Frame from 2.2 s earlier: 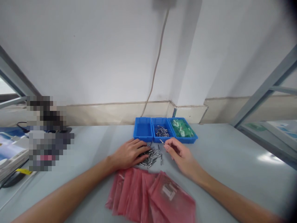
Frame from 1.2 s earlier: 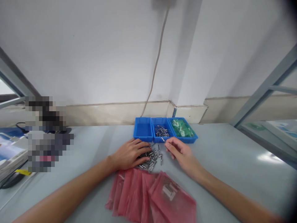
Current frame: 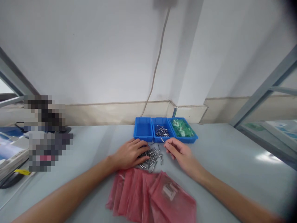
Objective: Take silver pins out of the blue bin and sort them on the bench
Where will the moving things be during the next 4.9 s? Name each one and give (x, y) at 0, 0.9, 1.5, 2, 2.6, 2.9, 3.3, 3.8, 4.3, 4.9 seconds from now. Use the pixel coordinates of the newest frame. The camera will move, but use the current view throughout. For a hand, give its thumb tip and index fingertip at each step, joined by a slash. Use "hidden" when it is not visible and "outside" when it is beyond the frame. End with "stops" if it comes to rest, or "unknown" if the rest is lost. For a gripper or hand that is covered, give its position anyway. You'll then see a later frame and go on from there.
silver pin: (159, 147) (159, 147) (159, 149) (162, 150) (165, 146) (165, 145) (164, 145) (164, 145) (164, 142) (165, 146)
right hand: (165, 143)/(165, 148) (171, 136)/(166, 138) (165, 151)/(159, 152) (166, 151)/(164, 154) (167, 146)/(166, 148) (168, 145)/(165, 146) (167, 145)/(163, 145) (165, 145)/(163, 147) (166, 143)/(167, 150) (165, 145)/(168, 148)

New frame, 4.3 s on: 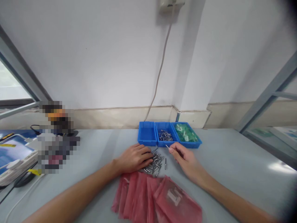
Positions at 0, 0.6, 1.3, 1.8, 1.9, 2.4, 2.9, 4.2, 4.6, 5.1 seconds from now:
silver pin: (168, 147) (169, 150) (170, 147) (168, 147) (168, 147) (170, 145) (167, 145) (167, 146) (167, 145) (172, 141)
right hand: (169, 148)/(170, 154) (168, 150)/(171, 153) (170, 148)/(169, 149) (170, 148)/(167, 149) (170, 148)/(168, 149) (171, 147)/(170, 147) (171, 147)/(168, 149) (169, 149)/(168, 150) (171, 147)/(167, 150) (172, 144)/(173, 149)

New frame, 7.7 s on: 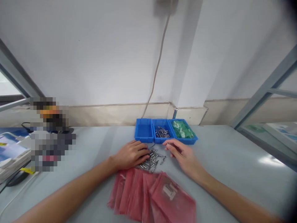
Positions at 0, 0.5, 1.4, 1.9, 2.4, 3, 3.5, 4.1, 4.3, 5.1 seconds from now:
silver pin: hidden hidden hidden hidden hidden (161, 153) (165, 145) (162, 148) (163, 147) (167, 141)
right hand: (167, 144)/(163, 145) (167, 144)/(167, 150) (164, 147)/(167, 148) (167, 141)/(170, 151) (164, 146)/(162, 145) (162, 152)/(163, 158) (166, 145)/(165, 149) (164, 147)/(167, 149) (165, 144)/(166, 150) (168, 141)/(168, 147)

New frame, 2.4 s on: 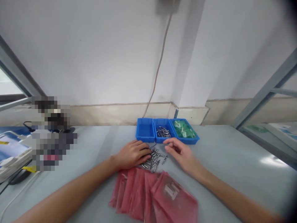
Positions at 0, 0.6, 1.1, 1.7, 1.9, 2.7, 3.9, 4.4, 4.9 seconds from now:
silver pin: hidden (162, 153) (167, 145) (163, 148) (165, 147) (168, 141) (167, 145) stops
right hand: (165, 146)/(164, 145) (164, 152)/(165, 158) (168, 145)/(167, 149) (166, 146)/(168, 149) (166, 144)/(167, 149) (170, 141)/(170, 147) (166, 148)/(169, 150) (168, 144)/(166, 149) (166, 147)/(169, 150)

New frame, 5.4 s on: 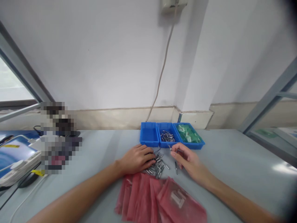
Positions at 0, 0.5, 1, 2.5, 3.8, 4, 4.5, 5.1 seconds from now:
silver pin: (167, 166) (167, 166) (167, 166) (167, 166) (167, 160) (169, 157) (173, 151) (172, 148)
right hand: (171, 151)/(173, 154) (171, 151)/(170, 154) (171, 152)/(171, 155) (175, 145)/(171, 146) (170, 157)/(166, 163) (169, 156)/(166, 158) (173, 149)/(172, 156) (173, 148)/(174, 156)

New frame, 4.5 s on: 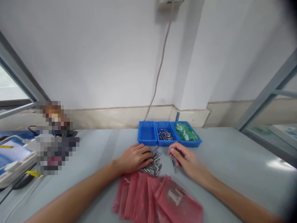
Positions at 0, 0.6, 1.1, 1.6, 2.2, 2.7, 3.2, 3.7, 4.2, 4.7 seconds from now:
silver pin: (170, 150) (169, 147) (168, 147) (167, 147) (168, 145) (166, 148) (167, 145) stops
right hand: (170, 148)/(170, 155) (171, 147)/(171, 154) (171, 147)/(167, 149) (169, 149)/(170, 152) (172, 146)/(170, 152) (168, 151)/(171, 152) (170, 147)/(167, 150) stops

